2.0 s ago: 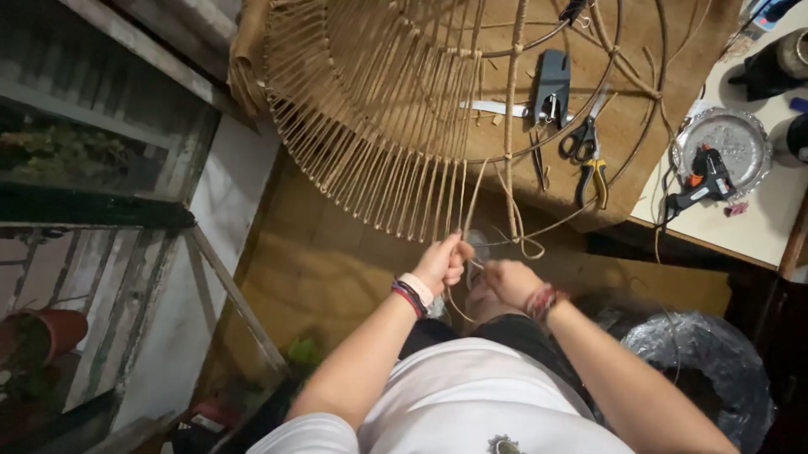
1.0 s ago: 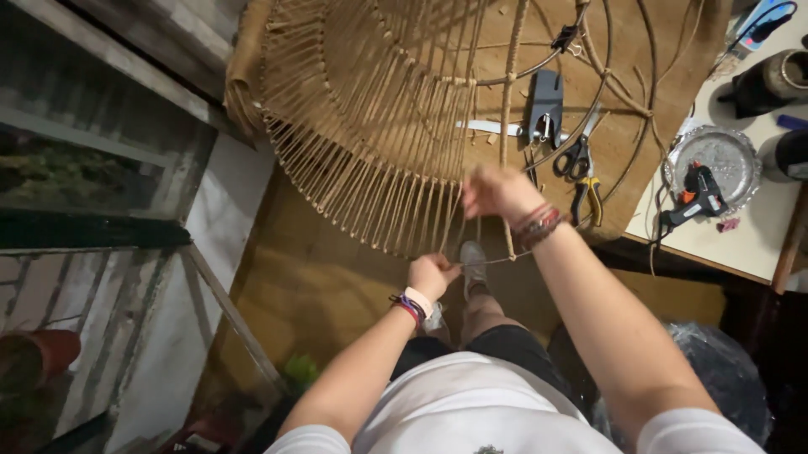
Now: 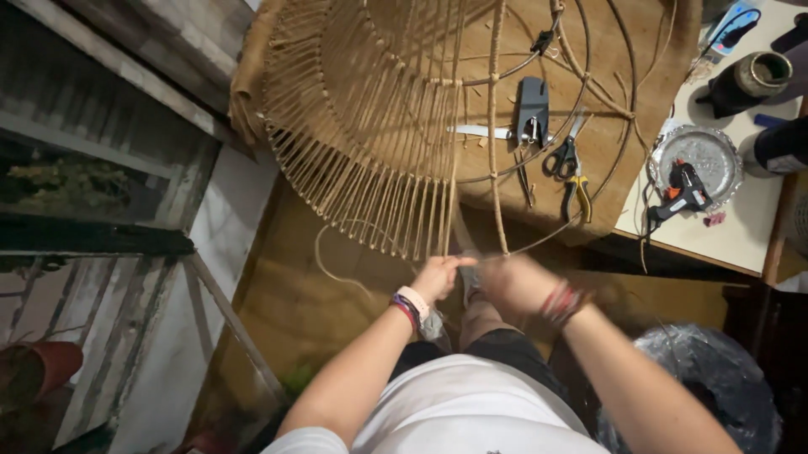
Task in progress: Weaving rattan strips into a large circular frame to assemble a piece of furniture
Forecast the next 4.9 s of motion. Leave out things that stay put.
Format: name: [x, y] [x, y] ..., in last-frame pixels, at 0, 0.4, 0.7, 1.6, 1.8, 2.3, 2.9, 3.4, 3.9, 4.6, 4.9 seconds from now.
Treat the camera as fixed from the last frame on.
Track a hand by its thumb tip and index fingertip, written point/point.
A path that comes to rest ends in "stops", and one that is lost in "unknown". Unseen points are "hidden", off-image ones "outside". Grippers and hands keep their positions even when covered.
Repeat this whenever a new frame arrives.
long tan rattan strand: [454, 246] [483, 223] [464, 267] [471, 258] [464, 253] [474, 256] [477, 249] [484, 245] [493, 284] [451, 260] [464, 229]
left hand: [457, 260]/[473, 266] [460, 268]/[444, 271] [461, 261]/[454, 284] [457, 261]/[479, 273] [469, 264]/[465, 276] [466, 267]/[465, 279] [463, 271]/[449, 277] [459, 273]/[440, 277] [458, 271]/[457, 276] [450, 278]/[455, 275] [448, 275]/[454, 271]
right hand: [477, 285]/[488, 293] [526, 202]/[519, 198] [473, 302]/[463, 298] [492, 294]/[494, 304] [477, 275]/[468, 264] [476, 283]/[466, 280] [511, 212]/[499, 208] [510, 212]/[495, 224] [512, 222]/[495, 235] [465, 207]/[489, 213] [462, 246]/[463, 255]

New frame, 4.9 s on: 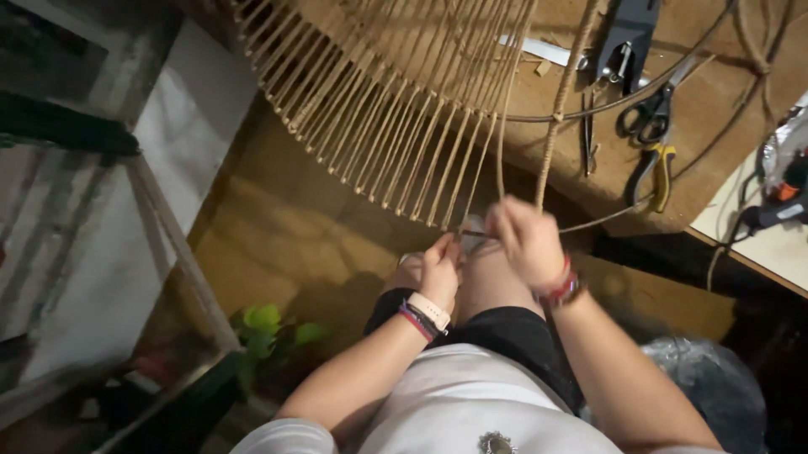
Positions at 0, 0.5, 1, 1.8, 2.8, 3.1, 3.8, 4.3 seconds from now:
long tan rattan strand: [497, 187] [433, 266] [462, 262] [459, 303] [459, 312] [453, 283] [470, 279] [465, 288]
left hand: [458, 244]/[467, 240] [454, 234]/[466, 230] [473, 183]/[469, 193] [460, 274]/[478, 281] [456, 291]/[456, 319] [463, 291]/[462, 296] [471, 300]/[445, 302] [462, 296]/[452, 292]
right hand: [495, 211]/[492, 226] [482, 297]/[470, 281] [466, 221]/[457, 217] [484, 341]/[490, 342] [496, 326]/[500, 325] [496, 328]/[484, 316] [512, 344]/[491, 313] [511, 345]/[487, 324]

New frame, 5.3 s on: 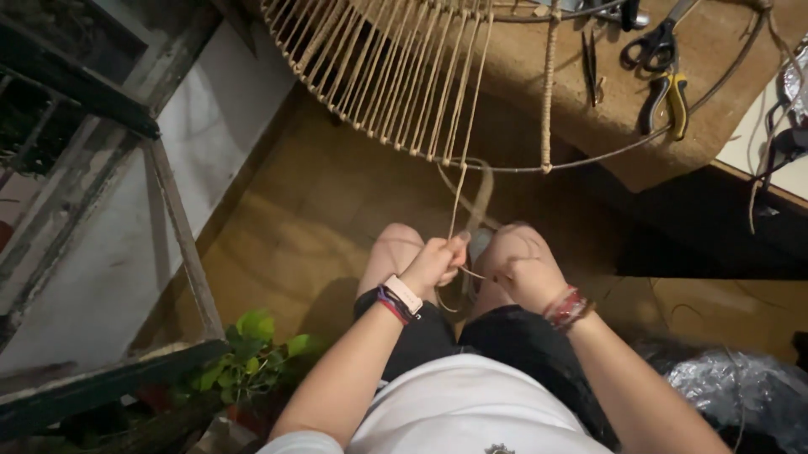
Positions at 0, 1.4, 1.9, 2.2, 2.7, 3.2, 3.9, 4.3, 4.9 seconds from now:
long tan rattan strand: [465, 259] [448, 216] [443, 205] [456, 133] [489, 15] outside [483, 153] [458, 115] [477, 88]
left hand: [465, 233]/[455, 264] [457, 250]/[459, 246] [455, 167]/[459, 187] [461, 123]/[463, 136] outside outside [482, 109]/[497, 123] [464, 119]/[471, 129] [468, 90]/[474, 108]
right hand: [485, 279]/[500, 271] [475, 254]/[467, 207] [508, 182]/[495, 171] [460, 119]/[456, 129] [504, 14]/[490, 17] [484, 97]/[474, 96] [501, 223]/[506, 230] [476, 136]/[477, 142] [517, 203]/[517, 207]

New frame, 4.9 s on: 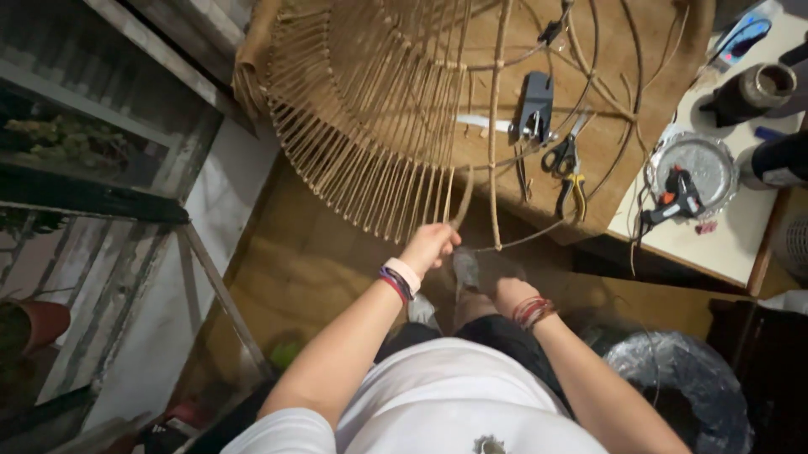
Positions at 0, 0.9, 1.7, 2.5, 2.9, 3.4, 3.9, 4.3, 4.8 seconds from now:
long tan rattan strand: [460, 221] [460, 240] [449, 256] [449, 209] [450, 208] [450, 221] [451, 213] [490, 166] [453, 108]
left hand: [455, 231]/[459, 239] [460, 238]/[460, 240] [449, 224]/[464, 234] [460, 238]/[463, 236] [461, 241]/[465, 235] [453, 228]/[470, 229] [448, 230]/[458, 212] [456, 223]/[455, 192] [475, 189]/[467, 162]
right hand: [492, 292]/[492, 293] [490, 283]/[490, 286] [474, 290]/[479, 295] [484, 246]/[474, 255] [481, 246]/[471, 253] [476, 276]/[480, 278] [483, 259]/[483, 259] [524, 153]/[514, 152] [452, 137]/[452, 141]

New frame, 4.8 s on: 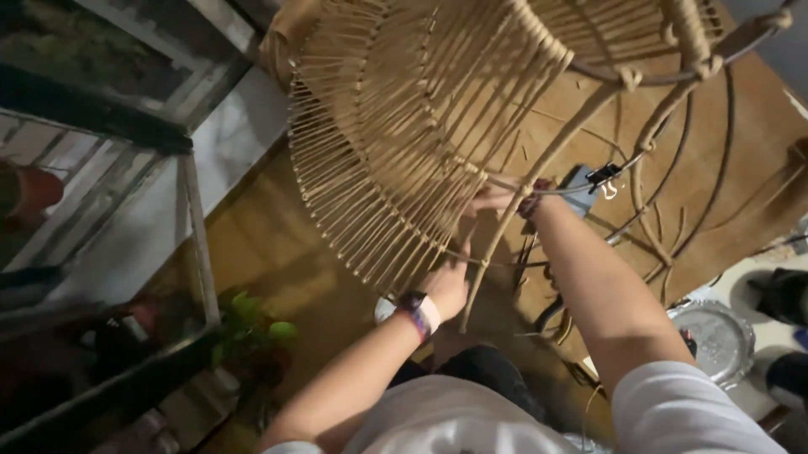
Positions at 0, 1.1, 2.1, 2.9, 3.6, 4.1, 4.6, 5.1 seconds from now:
long tan rattan strand: [480, 183] [468, 283] [447, 261] [465, 305] [429, 310] [422, 326] [416, 325] [449, 309]
left hand: [463, 282]/[468, 248] [451, 294]/[444, 298] [443, 283]/[454, 281] [445, 294]/[439, 270] [438, 289]/[452, 293] [440, 277]/[455, 287] [435, 281]/[459, 291] [434, 286]/[448, 294]
right hand: [466, 213]/[466, 212] [523, 264]/[498, 249] [441, 338]/[434, 346] [503, 296]/[485, 280] [439, 357]/[427, 377] [435, 365]/[423, 374] [427, 340]/[426, 364] [439, 363]/[442, 361]

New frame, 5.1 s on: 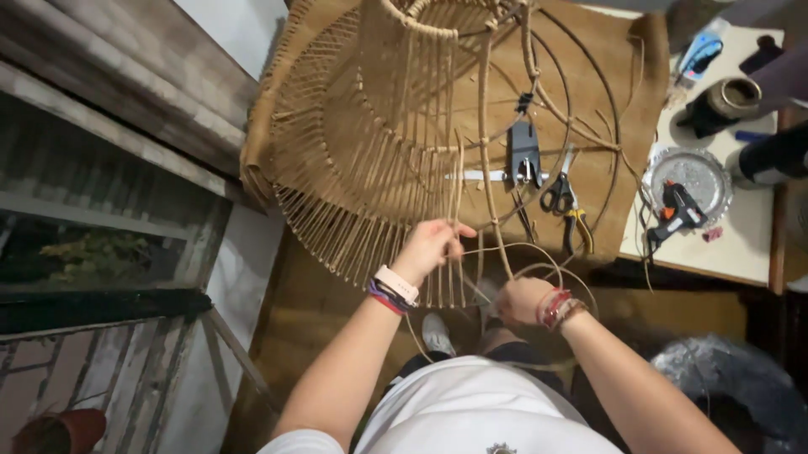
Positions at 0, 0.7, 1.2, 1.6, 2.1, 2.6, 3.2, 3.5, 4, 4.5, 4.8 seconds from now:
long tan rattan strand: [480, 252] [485, 246] [458, 228] [474, 224] [453, 161] [469, 40] outside [478, 61] [476, 124] [469, 191] [476, 154]
left hand: [458, 235]/[471, 236] [466, 248]/[457, 232] [462, 243]/[450, 213] [446, 234]/[456, 212] [489, 190]/[486, 190] [468, 10]/[455, 19] [465, 3]/[462, 24] [475, 47]/[472, 60] [467, 200]/[468, 204] [463, 190]/[480, 184] [463, 190]/[461, 188]
right hand: [502, 302]/[503, 302] [501, 219]/[480, 219] [503, 244]/[490, 246] [498, 220]/[496, 201] [457, 142]/[450, 148] [460, 56]/[454, 87] [484, 36]/[469, 62] [486, 44]/[476, 65] [537, 111]/[519, 136] [481, 219]/[488, 219] [493, 156]/[468, 146]

